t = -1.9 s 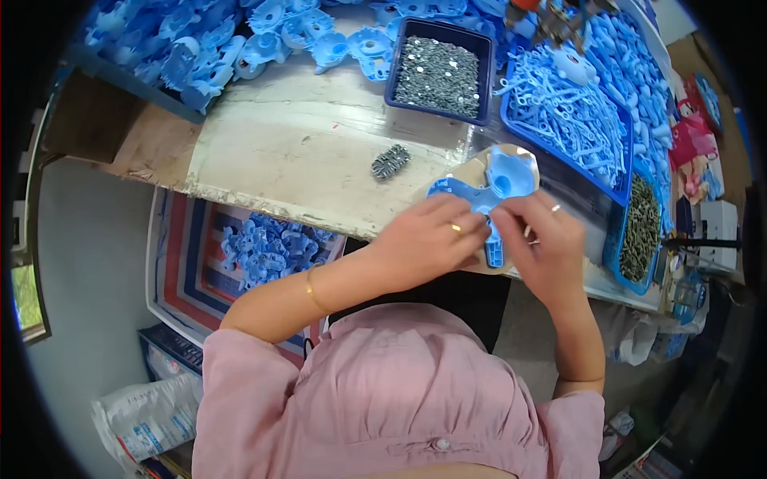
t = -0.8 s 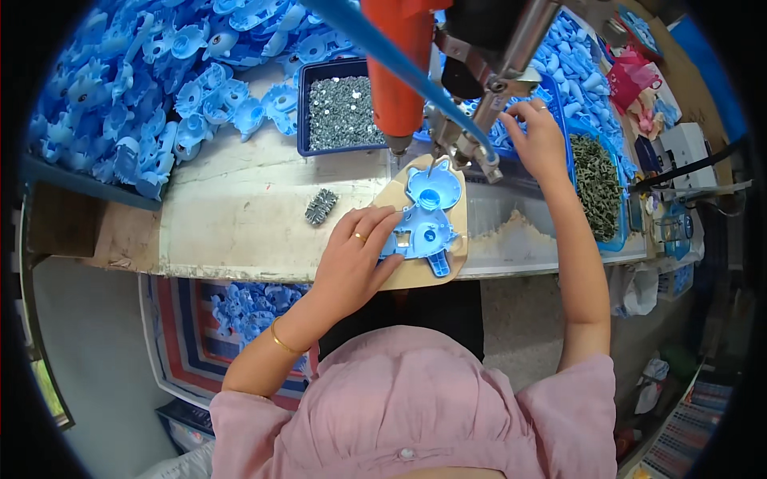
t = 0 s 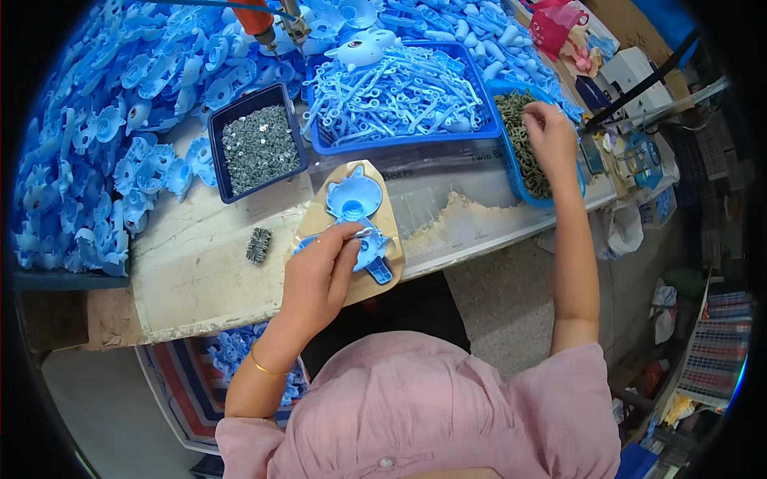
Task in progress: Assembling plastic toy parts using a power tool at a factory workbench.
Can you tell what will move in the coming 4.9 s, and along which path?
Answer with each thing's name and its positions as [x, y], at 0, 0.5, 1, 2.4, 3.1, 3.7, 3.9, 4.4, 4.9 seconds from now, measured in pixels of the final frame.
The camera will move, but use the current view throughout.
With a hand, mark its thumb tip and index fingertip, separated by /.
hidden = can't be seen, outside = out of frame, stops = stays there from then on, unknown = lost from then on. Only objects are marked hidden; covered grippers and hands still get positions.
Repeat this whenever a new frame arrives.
blue toy animal body shell: [355, 223] [355, 223] [355, 223] [355, 223] [355, 223] [355, 223] [355, 223] [341, 240] [345, 241]
thin blue plastic linkage rod: [361, 234] [355, 242] [341, 249] [362, 255] [369, 236] [353, 243] [360, 244] [349, 241] [344, 246]
small metal spring: hidden hidden hidden [551, 136] [412, 176] [363, 228] [371, 232] [374, 222] hidden
left hand: [358, 249]/[359, 233] [348, 255]/[350, 241] [334, 258]/[339, 247] [354, 268]/[359, 256] [361, 246]/[367, 237] [365, 243]/[352, 236] [363, 248]/[351, 243] [339, 264]/[319, 224] [331, 259]/[319, 239]
right hand: [526, 115]/[528, 109] [555, 118]/[552, 119] [608, 176]/[609, 171] [549, 135]/[552, 128] [431, 182]/[419, 177] [364, 225]/[362, 225] [373, 228]/[374, 224] [375, 232]/[369, 214] [368, 235]/[366, 219]

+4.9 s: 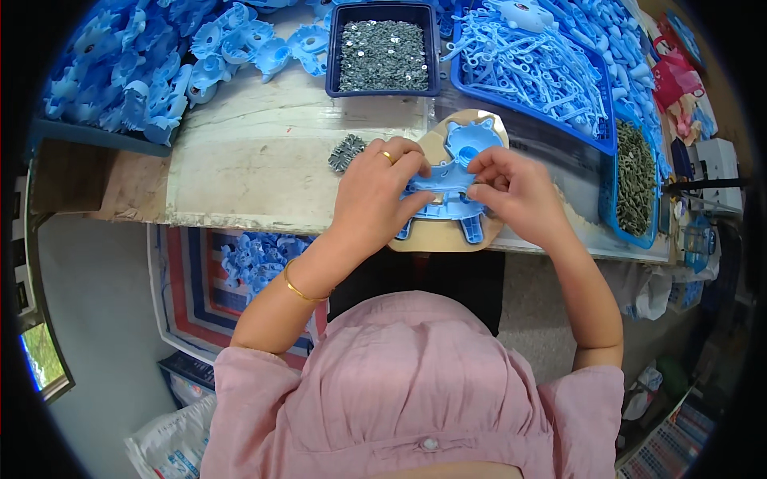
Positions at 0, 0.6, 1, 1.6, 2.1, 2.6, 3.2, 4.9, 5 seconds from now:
blue toy animal body shell: [451, 184] [445, 184] [442, 184] [442, 184] [442, 184] [442, 184] [433, 194] [462, 183] [459, 183]
orange electric screwdriver: outside outside outside outside [549, 1] [548, 16] [478, 59] outside outside
black auto-feed screwdriver with metal nozzle: outside outside outside hidden hidden hidden hidden hidden [591, 3]
left hand: [425, 197]/[424, 171] [425, 194]/[421, 186] [421, 133]/[413, 121] [385, 69]/[377, 64] [441, 164]/[432, 150] [451, 178]/[441, 165] [431, 217]/[419, 152] [446, 233]/[446, 193] [448, 238]/[450, 204]
right hand: [473, 189]/[476, 173] [465, 192]/[460, 169] outside outside [443, 59]/[435, 2] [441, 73]/[430, 32] [401, 122]/[398, 86] unknown

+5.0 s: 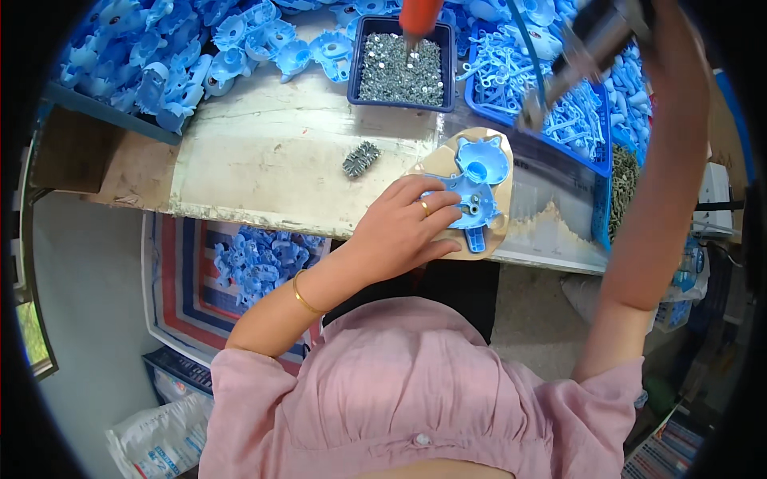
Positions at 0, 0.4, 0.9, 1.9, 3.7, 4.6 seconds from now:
black auto-feed screwdriver with metal nozzle: [599, 38] [603, 127] [603, 130] [524, 3] stops
left hand: [452, 246]/[456, 214] [459, 235]/[462, 219] [459, 235]/[459, 222] [373, 240]/[381, 202] [408, 253]/[423, 234] [407, 242]/[420, 229]

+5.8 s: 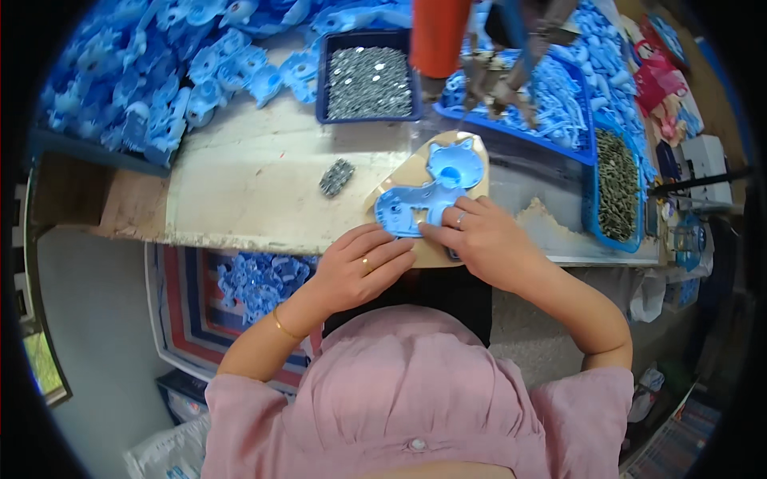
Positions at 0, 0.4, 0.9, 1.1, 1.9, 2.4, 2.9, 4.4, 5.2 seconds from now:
blue toy animal body shell: [429, 198] [437, 198] [451, 187] [451, 187] [451, 187] [451, 187] [451, 187] [429, 206] [425, 204]
orange electric screwdriver: [440, 36] [440, 36] [440, 36] [440, 36] [440, 36] [440, 36] [440, 36] [440, 36] [483, 0]
thin blue plastic linkage rod: hidden hidden [502, 190] [473, 190] [472, 196] [445, 204] [442, 209] hidden [417, 208]
small metal spring: hidden hidden hidden hidden [524, 166] [467, 196] [459, 205] hidden hidden
left hand: [399, 262]/[409, 253] [421, 250]/[433, 243] [474, 188]/[491, 164] [467, 203]/[472, 190] [459, 200]/[453, 197] [461, 209]/[445, 198] [444, 221]/[440, 201] [407, 216]/[401, 211] [382, 97]/[373, 90]
right hand: [457, 246]/[430, 231] [516, 113]/[528, 113] [508, 203]/[518, 196] [593, 158]/[594, 151] [538, 170]/[528, 161] [469, 193]/[467, 190] [461, 213]/[457, 189] [449, 208]/[439, 190] [376, 37]/outside

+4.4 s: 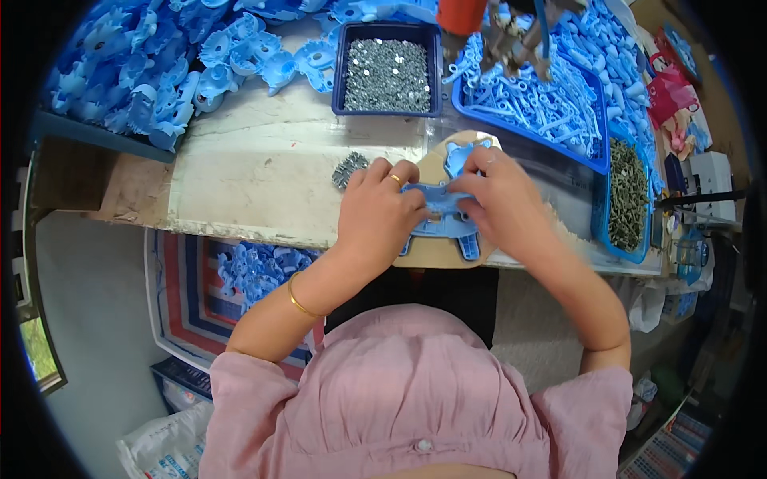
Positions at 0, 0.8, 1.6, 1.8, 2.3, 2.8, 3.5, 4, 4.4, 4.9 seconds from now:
blue toy animal body shell: [443, 205] [442, 203] [442, 203] [442, 203] [441, 207] [435, 214] [440, 204] [462, 200] stops
orange electric screwdriver: [460, 18] outside [537, 35] [542, 38] [517, 61] [488, 91] [475, 44] stops
black auto-feed screwdriver with metal nozzle: [518, 34] hidden hidden hidden hidden hidden hidden hidden [584, 133] [606, 125]
small silver screw: hidden hidden [441, 172] [443, 173] [412, 194] hidden hidden hidden hidden hidden
left hand: [420, 214]/[414, 209] [398, 90]/[390, 83] [437, 183]/[434, 169] [435, 185]/[434, 173] [433, 213]/[428, 166] [423, 229]/[420, 174] [421, 218]/[404, 171] [453, 245]/[458, 223] [453, 242]/[455, 227] [449, 241]/[452, 229]
right hand: [464, 208]/[455, 190] [410, 27]/outside [443, 76]/[446, 36] [447, 74]/[451, 31] [423, 116]/[426, 75] [406, 144]/[413, 112] [468, 100]/[472, 40] unknown

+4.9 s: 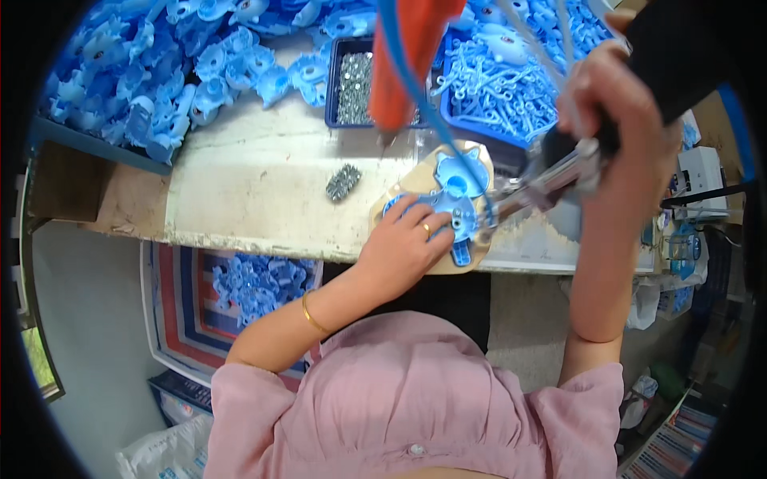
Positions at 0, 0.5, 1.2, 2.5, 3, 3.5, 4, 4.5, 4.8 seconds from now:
blue toy animal body shell: [451, 206] [291, 307] hidden hidden hidden hidden hidden hidden hidden
black auto-feed screwdriver with metal nozzle: [593, 132] [519, 44] stops
blue toy leg piece: [461, 254] [288, 360] hidden hidden hidden hidden hidden hidden hidden
blue toy leg piece: hidden hidden hidden [477, 198] [468, 210] [477, 230] [466, 230] [461, 234] [457, 238]
blue toy leg piece: hidden hidden hidden hidden hidden [590, 69] [541, 117] [516, 173] [526, 223]
left hand: [444, 248]/[446, 236] [275, 352]/[272, 324] [423, 272]/[434, 247] [463, 230]/[475, 197] [456, 239]/[467, 210] [460, 255]/[474, 227] [454, 263]/[468, 243] [458, 277]/[463, 249] [458, 277]/[456, 250]
right hand: [613, 40]/[599, 26] [608, 7]/outside [568, 58]/[566, 49] [578, 59]/[586, 45] [549, 39]/[557, 15] [592, 73]/[593, 55] [547, 124]/[534, 115] [529, 162]/[506, 151] [531, 215]/[525, 208]

